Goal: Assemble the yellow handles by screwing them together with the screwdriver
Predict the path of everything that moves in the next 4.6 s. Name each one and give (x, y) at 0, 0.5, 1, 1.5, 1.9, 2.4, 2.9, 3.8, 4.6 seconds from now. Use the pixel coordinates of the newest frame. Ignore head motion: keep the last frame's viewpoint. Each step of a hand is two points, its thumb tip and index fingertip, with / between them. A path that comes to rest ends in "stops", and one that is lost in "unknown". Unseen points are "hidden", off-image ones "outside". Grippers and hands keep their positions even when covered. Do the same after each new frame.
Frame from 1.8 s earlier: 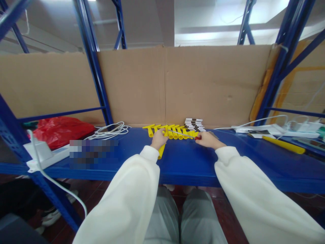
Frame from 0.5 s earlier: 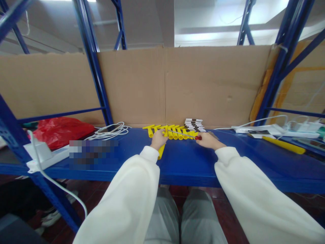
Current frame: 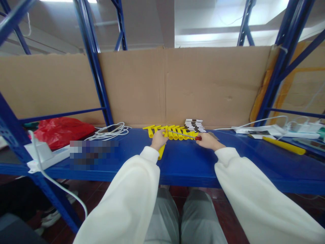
yellow T-shaped scraper handle: (162, 146) (162, 146) (162, 146) (163, 146) (162, 146) (162, 145) (163, 144) (179, 138) (180, 138)
red-handled screwdriver: (192, 137) (192, 138) (192, 138) (192, 137) (192, 136) (192, 137) (192, 140) (192, 145) (192, 145)
left hand: (166, 138)/(166, 131) (166, 138)/(166, 131) (166, 138)/(166, 130) (166, 138)/(166, 130) (166, 138)/(166, 131) (167, 138)/(165, 130) (167, 134)/(165, 128) (181, 140)/(186, 133) (182, 139)/(187, 132)
right hand: (197, 140)/(197, 141) (197, 141)/(196, 142) (197, 141)/(196, 142) (197, 140)/(196, 140) (199, 139)/(197, 137) (198, 141)/(197, 139) (197, 143)/(197, 142) (186, 136)/(186, 137) (186, 133)/(188, 136)

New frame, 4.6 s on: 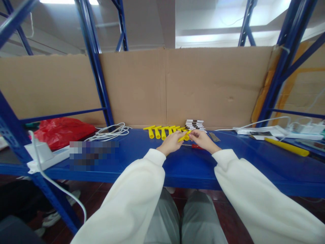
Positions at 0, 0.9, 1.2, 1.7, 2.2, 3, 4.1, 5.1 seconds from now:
yellow T-shaped scraper handle: (181, 138) (171, 140) (171, 140) (172, 140) (173, 141) stops
metal scraper blade: hidden hidden hidden hidden hidden hidden (207, 125) (213, 137)
small yellow clamp plate: hidden hidden hidden hidden hidden (186, 132) (182, 127) (182, 128)
left hand: (183, 140)/(188, 133) (177, 135)/(179, 126) (177, 135)/(178, 126) (178, 135)/(180, 127) (180, 137)/(180, 128) (185, 138)/(184, 130) (182, 135)/(182, 128) (182, 136)/(181, 127)
right hand: (187, 134)/(189, 137) (188, 133)/(188, 136) (206, 132)/(205, 134) (210, 136)/(208, 139) (210, 136)/(208, 137) (190, 135)/(191, 136) (205, 130)/(208, 128) (211, 133)/(215, 137)

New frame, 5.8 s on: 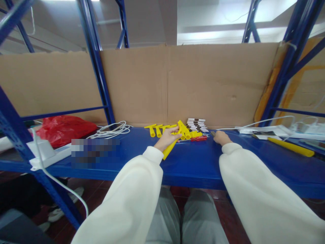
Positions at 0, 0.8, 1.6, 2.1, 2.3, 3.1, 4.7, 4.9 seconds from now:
small yellow clamp plate: (183, 127) (183, 127) (188, 131) (193, 130) (198, 131) (198, 135) hidden hidden
left hand: (182, 135)/(181, 127) (183, 135)/(184, 127) (186, 139)/(188, 132) (185, 135)/(184, 130) (182, 133)/(181, 128) (177, 128)/(175, 126) stops
right hand: (215, 138)/(215, 135) (199, 144)/(201, 145) (192, 135)/(192, 136) (196, 131)/(200, 131) (202, 131)/(204, 129) (197, 132)/(199, 132) (187, 137)/(186, 135) (186, 137)/(184, 135)

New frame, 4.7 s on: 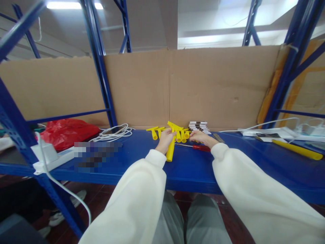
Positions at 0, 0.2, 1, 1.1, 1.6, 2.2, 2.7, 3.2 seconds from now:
yellow T-shaped scraper handle: (172, 142) (172, 142) (172, 142) (172, 142) (172, 142) (176, 146) (186, 140) (192, 133)
left hand: (177, 132)/(177, 130) (178, 132)/(177, 131) (178, 132)/(177, 130) (178, 133)/(177, 130) (178, 133)/(177, 132) (185, 141)/(184, 132) (186, 143)/(194, 135) (187, 141)/(188, 134)
right hand: (189, 140)/(189, 138) (189, 139)/(187, 138) (194, 141)/(194, 141) (197, 142)/(197, 141) (205, 142)/(206, 142) (204, 138)/(202, 139) (194, 133)/(196, 141) (207, 124)/(206, 130)

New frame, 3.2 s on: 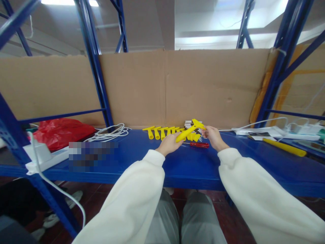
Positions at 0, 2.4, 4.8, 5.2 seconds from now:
yellow T-shaped scraper handle: (187, 132) (147, 132) stops
yellow T-shaped scraper handle: (283, 146) (283, 146) (235, 104) (175, 118)
black and white card sleeve: (259, 138) (259, 138) (219, 106) (165, 116)
left hand: (182, 140)/(183, 134) (157, 128)/(156, 122) (161, 132)/(161, 128) (158, 124)/(156, 122)
right hand: (202, 123)/(201, 129) (199, 146)/(199, 144) (241, 107)/(244, 103) (184, 122)/(183, 117)

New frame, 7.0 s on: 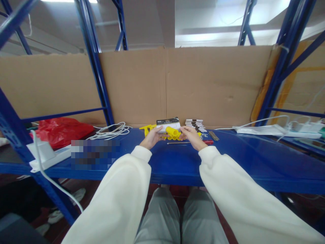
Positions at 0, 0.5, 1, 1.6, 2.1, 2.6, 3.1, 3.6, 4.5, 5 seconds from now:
red-handled screwdriver: (193, 143) (193, 143) (193, 143) (193, 143) (193, 143) (193, 143) (193, 143) (194, 143) (194, 142) (194, 135)
yellow T-shaped scraper handle: (172, 131) (165, 131) (153, 129) (159, 130) (163, 131) (165, 132) (161, 133) (158, 136) (156, 141) (157, 143)
black and white card sleeve: (168, 124) (168, 125) (171, 128) (194, 121) (193, 114) (192, 118) stops
left hand: (164, 124)/(167, 127) (156, 117)/(163, 124) (156, 126)/(152, 124) (163, 129)/(160, 125) (167, 130)/(165, 126) (169, 130)/(166, 124) (165, 128)/(162, 123) (162, 123)/(162, 126) (162, 132)/(162, 130) (164, 135)/(164, 135)
right hand: (177, 126)/(178, 130) (176, 128)/(179, 130) (179, 128)/(183, 127) (195, 123)/(197, 124) (200, 114)/(201, 112) (196, 120)/(195, 115) (197, 132)/(194, 128) (197, 139)/(198, 141) (197, 146)/(198, 145) (197, 138)/(197, 137)

